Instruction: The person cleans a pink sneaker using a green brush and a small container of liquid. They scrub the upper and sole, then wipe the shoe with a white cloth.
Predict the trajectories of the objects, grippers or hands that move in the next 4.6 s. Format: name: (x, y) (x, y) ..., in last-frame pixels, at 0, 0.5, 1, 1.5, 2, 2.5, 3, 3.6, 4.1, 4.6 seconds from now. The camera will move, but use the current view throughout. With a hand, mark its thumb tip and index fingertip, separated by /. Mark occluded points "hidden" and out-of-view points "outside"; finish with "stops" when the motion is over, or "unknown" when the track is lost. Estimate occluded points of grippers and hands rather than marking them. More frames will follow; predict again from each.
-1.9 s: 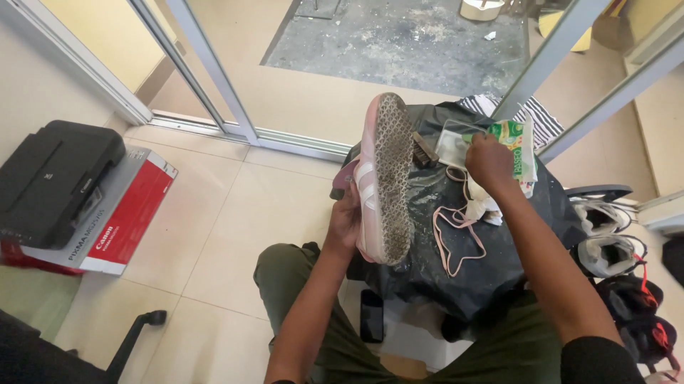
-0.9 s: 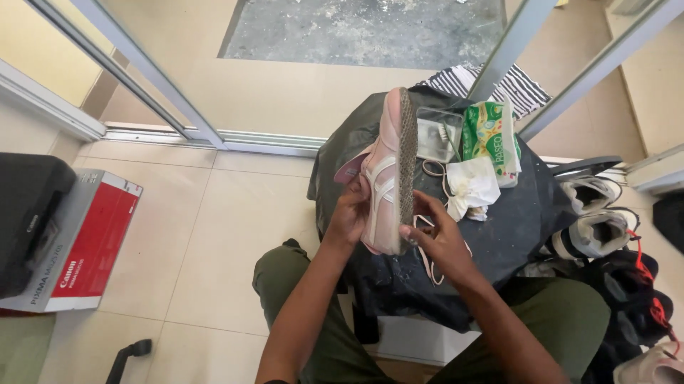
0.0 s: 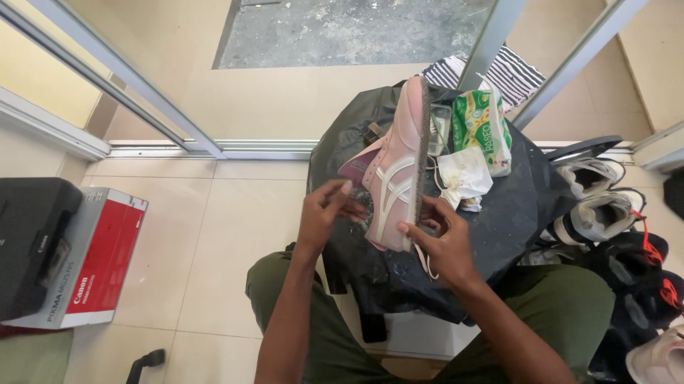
pink sneaker: (397, 169) (375, 175) (355, 170) (350, 169) (349, 168) (342, 165) (330, 165) stops
crumpled white tissue: (464, 177) (464, 177) (460, 172) (469, 181) (454, 188) (442, 186) (437, 189) stops
left hand: (348, 186)/(357, 183) (381, 210)/(380, 189) (363, 210)/(360, 189) (362, 213)/(354, 179) (359, 212)/(351, 178) (353, 207)/(344, 176) (343, 203)/(335, 177) (336, 201)/(328, 177) (342, 198)/(333, 173) (329, 193)/(329, 176)
right hand: (398, 228)/(415, 198) (380, 236)/(402, 203) (446, 193)/(476, 170) (484, 189)/(484, 177) (459, 180)/(476, 173) (451, 192)/(456, 178) (474, 185)/(465, 169) (451, 148)/(449, 137) (453, 152)/(449, 143) (461, 156)/(458, 148)

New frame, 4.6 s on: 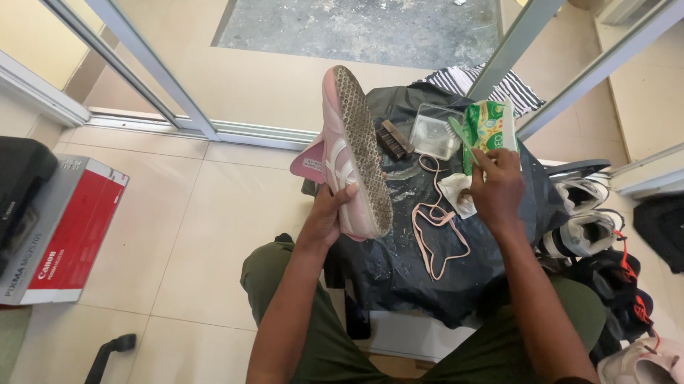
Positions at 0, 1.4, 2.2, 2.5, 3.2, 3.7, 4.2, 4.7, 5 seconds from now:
pink sneaker: (354, 155) (366, 162) (339, 155) (329, 156) (324, 153) stops
green-handled brush: (463, 137) (478, 207) (472, 199) stops
wooden brush with dark bristles: (393, 140) (393, 140) (393, 140) (393, 140) (393, 140) (393, 140) (393, 140) (370, 145) (369, 147)
left hand: (356, 183)/(352, 168) (348, 177)/(366, 172) (324, 172)/(335, 167) (310, 171)/(322, 167) (305, 171)/(318, 168) stops
right hand: (476, 162)/(475, 154) (476, 231)/(489, 227) (425, 174)/(427, 171) (405, 153)/(413, 149) (466, 141)/(462, 140) (466, 140)/(464, 138) (408, 121)/(408, 117) (380, 148)/(387, 137) (372, 150)/(378, 141)

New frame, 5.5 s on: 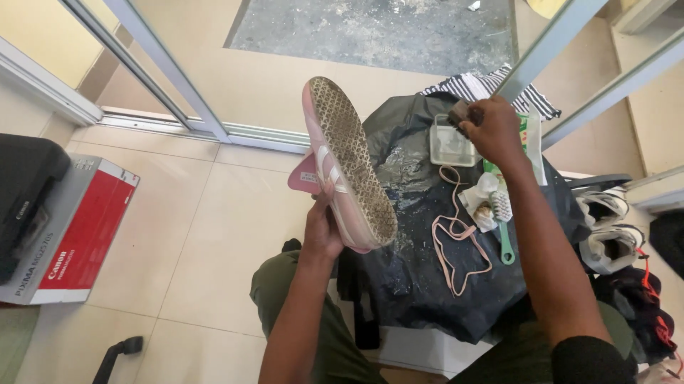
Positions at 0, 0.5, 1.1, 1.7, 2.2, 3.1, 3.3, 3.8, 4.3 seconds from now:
pink sneaker: (346, 165) (378, 170) (396, 180) (414, 195) (409, 206) (403, 204) stops
wooden brush with dark bristles: (461, 116) (447, 131) (465, 120) (451, 159) (446, 163) (440, 233) (440, 186) (443, 195) (442, 186)
left hand: (326, 183)/(341, 181) (356, 181)/(369, 180) (388, 179)/(403, 178) (421, 197)/(419, 183) (433, 219)/(415, 189) (422, 217)/(408, 191) (423, 209)/(412, 182) (408, 208)/(401, 179) (432, 210)/(404, 179)
right hand: (462, 126)/(469, 111) (449, 139)/(455, 130) (462, 122)/(476, 111) (450, 156)/(458, 131) (446, 156)/(456, 144) (437, 227)/(444, 215) (436, 184)/(444, 172) (439, 186)/(445, 176) (444, 175)/(447, 166)

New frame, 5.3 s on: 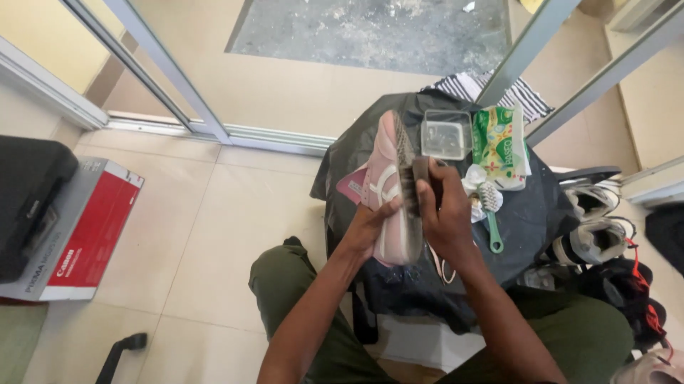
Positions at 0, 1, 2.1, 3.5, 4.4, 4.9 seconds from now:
pink sneaker: (390, 189) (383, 191) (394, 195) (384, 209) (400, 217) (394, 210)
wooden brush with dark bristles: (418, 186) (425, 225) (432, 197) (431, 168) (434, 134) (434, 152)
left hand: (411, 193)/(404, 172) (404, 208)/(391, 184) (414, 222)/(402, 191) (382, 227)/(391, 189) (397, 244)/(408, 207) (392, 229)/(405, 196)
right hand: (423, 182)/(430, 171) (424, 228)/(431, 215) (439, 197)/(444, 188) (431, 177)/(439, 161) (443, 130)/(448, 117) (442, 150)/(449, 135)

